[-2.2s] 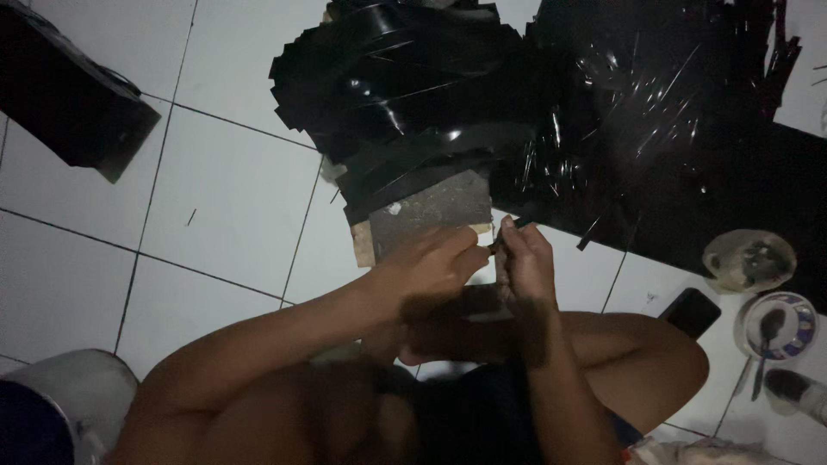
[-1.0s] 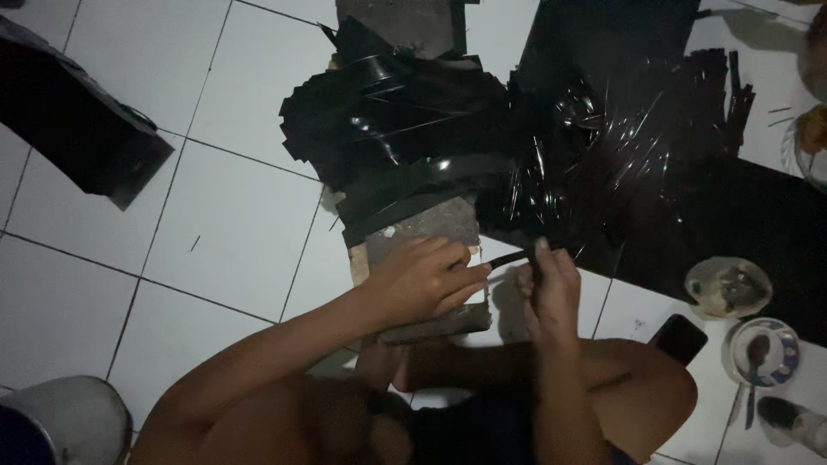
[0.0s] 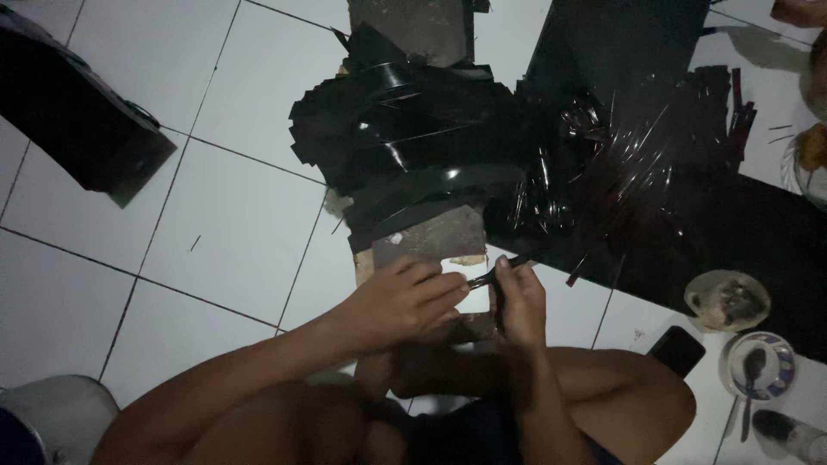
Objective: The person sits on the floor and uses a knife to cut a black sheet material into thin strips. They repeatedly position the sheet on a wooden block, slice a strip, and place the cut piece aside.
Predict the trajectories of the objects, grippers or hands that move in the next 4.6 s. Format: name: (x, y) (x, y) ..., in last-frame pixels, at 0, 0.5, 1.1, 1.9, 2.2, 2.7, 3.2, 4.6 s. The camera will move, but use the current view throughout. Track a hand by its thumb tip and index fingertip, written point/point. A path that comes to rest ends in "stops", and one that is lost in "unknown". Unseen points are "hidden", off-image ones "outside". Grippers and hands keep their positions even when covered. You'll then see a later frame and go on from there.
black plastic strip: (488, 276) (485, 280) (516, 273) (553, 260) (614, 252) hidden hidden hidden
left hand: (447, 317)/(461, 290) (455, 317)/(471, 290) (480, 296)/(496, 265) (479, 309)/(480, 308) (472, 308)/(481, 286) (421, 203)/(424, 185) (433, 166)/(433, 116) (452, 326)/(457, 302)
right hand: (502, 260)/(492, 270) (499, 255)/(483, 271) (555, 255)/(549, 269) (573, 243)/(565, 250) (668, 217)/(648, 221) (579, 148)/(589, 130) (498, 142)/(507, 97) (480, 319)/(480, 294)

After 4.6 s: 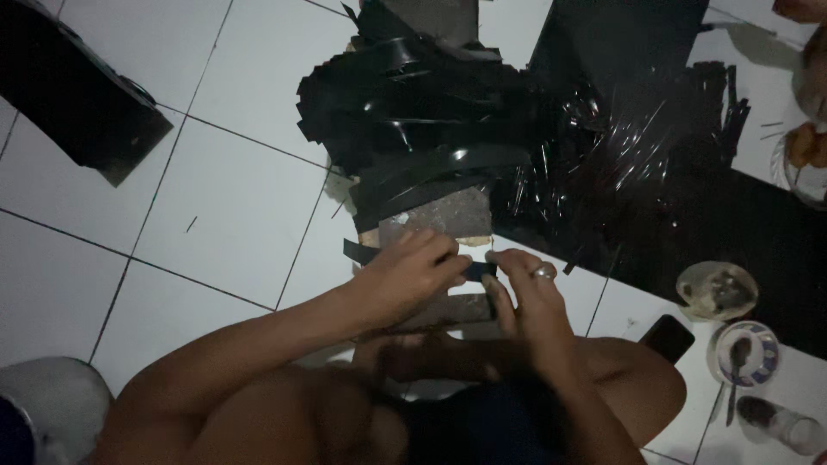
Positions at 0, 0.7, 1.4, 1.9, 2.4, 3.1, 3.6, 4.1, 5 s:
black plastic strip: (465, 269) (463, 270) (471, 274) (476, 277) (483, 273) (472, 281) (477, 282) (481, 282) (505, 267)
left hand: (461, 287)/(467, 264) (463, 286)/(470, 261) (461, 283)/(465, 274) (454, 285)/(464, 283) (461, 319)/(473, 274) (430, 344)/(456, 287) (435, 358)/(461, 286) (455, 346)/(474, 287) (472, 307)/(488, 273)
right hand: (489, 280)/(489, 256) (486, 280)/(486, 258) (495, 286)/(486, 269) (509, 297)/(501, 267) (502, 257)/(498, 267) (510, 255)/(503, 268) (512, 244)/(509, 259) (513, 240)/(513, 252) (534, 244)/(533, 252)

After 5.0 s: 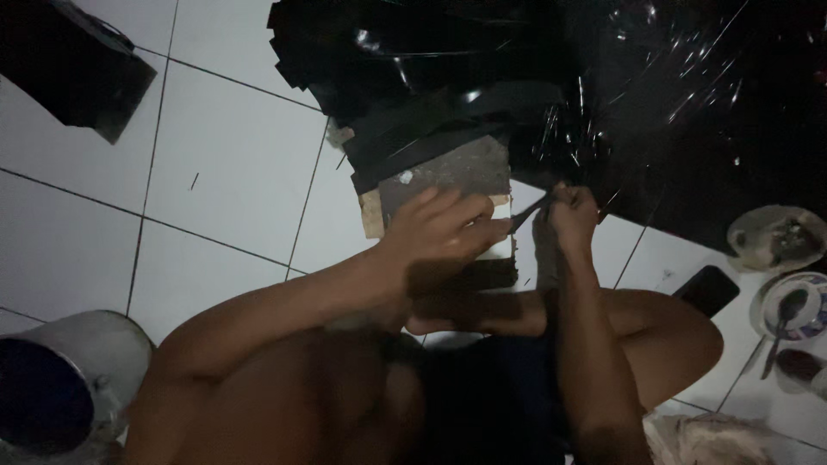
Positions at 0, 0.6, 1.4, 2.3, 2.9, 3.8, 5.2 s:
black plastic strip: (527, 213) (561, 211) (500, 251) (423, 217) (374, 226) (377, 226) (487, 227)
left hand: (486, 258)/(504, 220) (500, 246)/(511, 220) (511, 224)/(516, 217) (390, 233)/(400, 219) (471, 244)/(482, 217) (469, 249)/(482, 236) (456, 255)/(473, 235)
right hand: (562, 187)/(560, 196) (646, 191)/(632, 196) (527, 290)/(539, 287) (515, 223)/(513, 205) (498, 234)/(495, 214) (528, 251)/(514, 220) (520, 193)/(516, 211)

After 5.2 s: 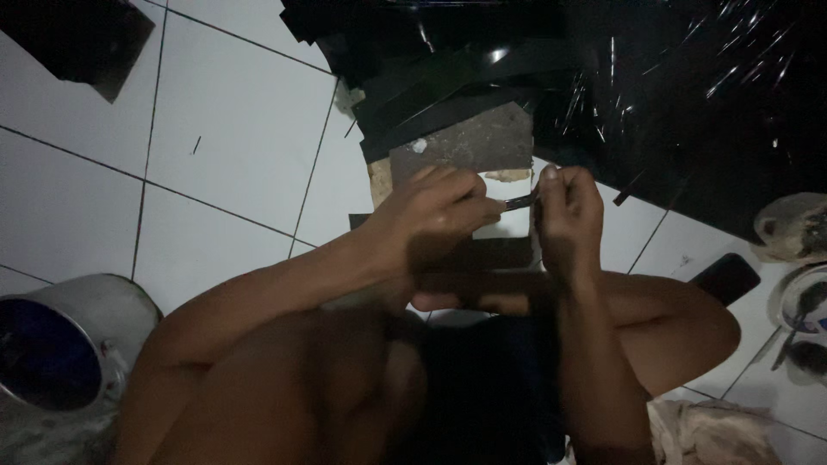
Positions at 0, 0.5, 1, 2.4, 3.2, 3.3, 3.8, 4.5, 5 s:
black plastic strip: (512, 204) (518, 204) (524, 205) (552, 184) (545, 177) (543, 174) (558, 174) (613, 194) (570, 187)
left hand: (477, 234)/(497, 212) (489, 224)/(502, 210) (497, 225)/(505, 215) (513, 231)/(531, 207) (497, 214)/(508, 199) (485, 211)/(483, 203) (512, 219)/(524, 200) (576, 221)/(582, 175) (559, 185)/(555, 185)
right hand: (551, 169)/(544, 188) (554, 160)/(551, 176) (560, 152)/(557, 166) (583, 158)/(584, 165) (588, 163)/(578, 169) (571, 163)/(564, 173) (572, 155)/(563, 173) (606, 190)/(632, 186) (565, 223)/(580, 206)

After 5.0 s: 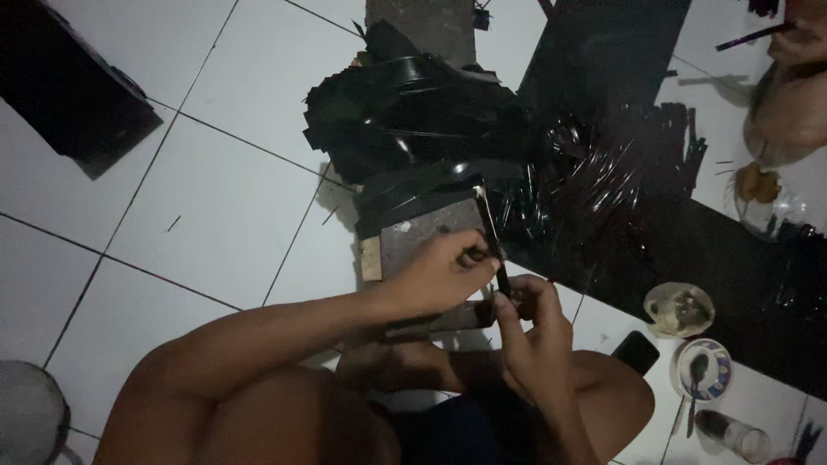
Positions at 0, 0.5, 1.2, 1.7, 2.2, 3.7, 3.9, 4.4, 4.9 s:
black plastic strip: (500, 271) (491, 296) (509, 299) hidden hidden hidden hidden hidden hidden
black plastic strip: hidden hidden hidden hidden hidden (418, 304) (435, 305) (452, 285) (433, 314)
wide black plastic strip: hidden hidden hidden hidden hidden (413, 294) (429, 296) (441, 282) (429, 290)
left hand: (492, 269)/(489, 270) (491, 247)/(483, 255) (481, 222)/(488, 206) (437, 199)/(441, 161) (420, 167)/(442, 129) (389, 320)/(398, 280) (419, 319)/(433, 280) (421, 292)/(441, 270) (392, 342)/(402, 310)
right hand: (499, 299)/(508, 286) (486, 320)/(487, 323) (513, 325)/(512, 321) (558, 198)/(572, 183) (512, 164)/(523, 133) (473, 320)/(469, 291) (470, 314)/(473, 287) (484, 296)/(485, 283) (471, 324)/(473, 306)

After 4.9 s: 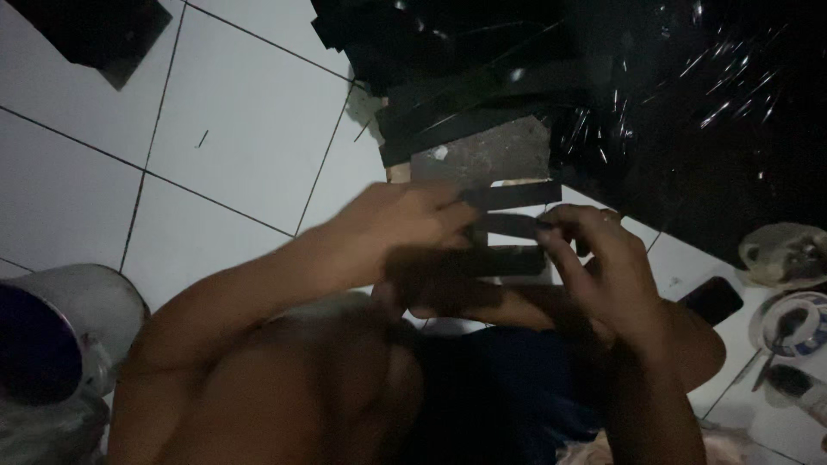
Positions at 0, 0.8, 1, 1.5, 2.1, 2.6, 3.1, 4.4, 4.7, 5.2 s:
black plastic strip: (498, 225) (516, 222) (516, 224) (518, 229) (531, 225) (534, 223) (527, 219) (517, 228) (518, 229) (524, 225)
wide black plastic strip: (485, 198) (485, 198) (485, 198) (485, 198) (512, 193) (472, 144) stops
left hand: (450, 253)/(462, 218) (499, 232)/(511, 211) (482, 233)/(503, 217) (470, 265)/(492, 234) (508, 248)/(508, 227) (492, 271)/(508, 233) (495, 236)/(513, 221) (483, 250)/(503, 233) (481, 251)/(509, 226) (476, 282)/(519, 228)
right hand: (543, 237)/(546, 217) (537, 230)/(534, 211) (541, 230)/(535, 218) (552, 243)/(536, 223) (551, 187)/(555, 188) (591, 148)/(636, 121) (552, 201)/(544, 213) (557, 182)/(547, 196) (558, 182)/(548, 194) (563, 173)/(553, 186)

